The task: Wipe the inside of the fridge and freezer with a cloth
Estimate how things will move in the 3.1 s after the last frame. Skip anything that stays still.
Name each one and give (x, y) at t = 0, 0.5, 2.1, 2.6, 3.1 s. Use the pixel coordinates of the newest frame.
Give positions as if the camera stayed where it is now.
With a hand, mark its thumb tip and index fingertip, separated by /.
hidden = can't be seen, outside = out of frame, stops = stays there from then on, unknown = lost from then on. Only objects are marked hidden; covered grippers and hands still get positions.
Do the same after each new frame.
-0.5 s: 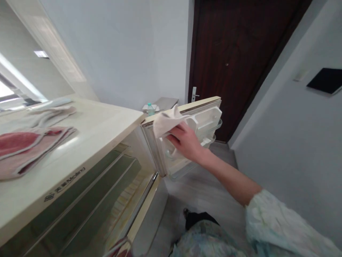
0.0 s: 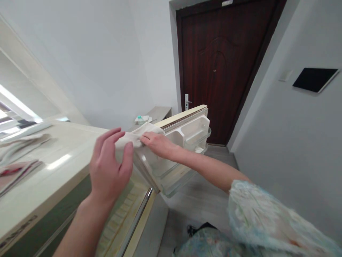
white cloth: (140, 136) (165, 122) (220, 120) (188, 130) (189, 135)
cream fridge door with shelves: (174, 148) (173, 144) (170, 138) (169, 142) (170, 142)
left hand: (130, 144)/(127, 132) (155, 126)/(152, 133) stops
right hand: (146, 143)/(144, 144) (165, 131)/(163, 131) (217, 121)/(218, 122) (188, 133)/(184, 131) (191, 134)/(188, 135)

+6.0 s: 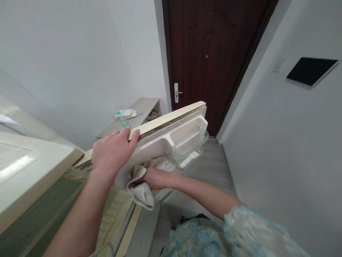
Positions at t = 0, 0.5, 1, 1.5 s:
white cloth: (141, 186) (146, 182) (197, 157) (188, 151)
right hand: (144, 187)/(141, 188) (157, 175)/(152, 175) (193, 154)/(194, 151) (188, 145)/(189, 143)

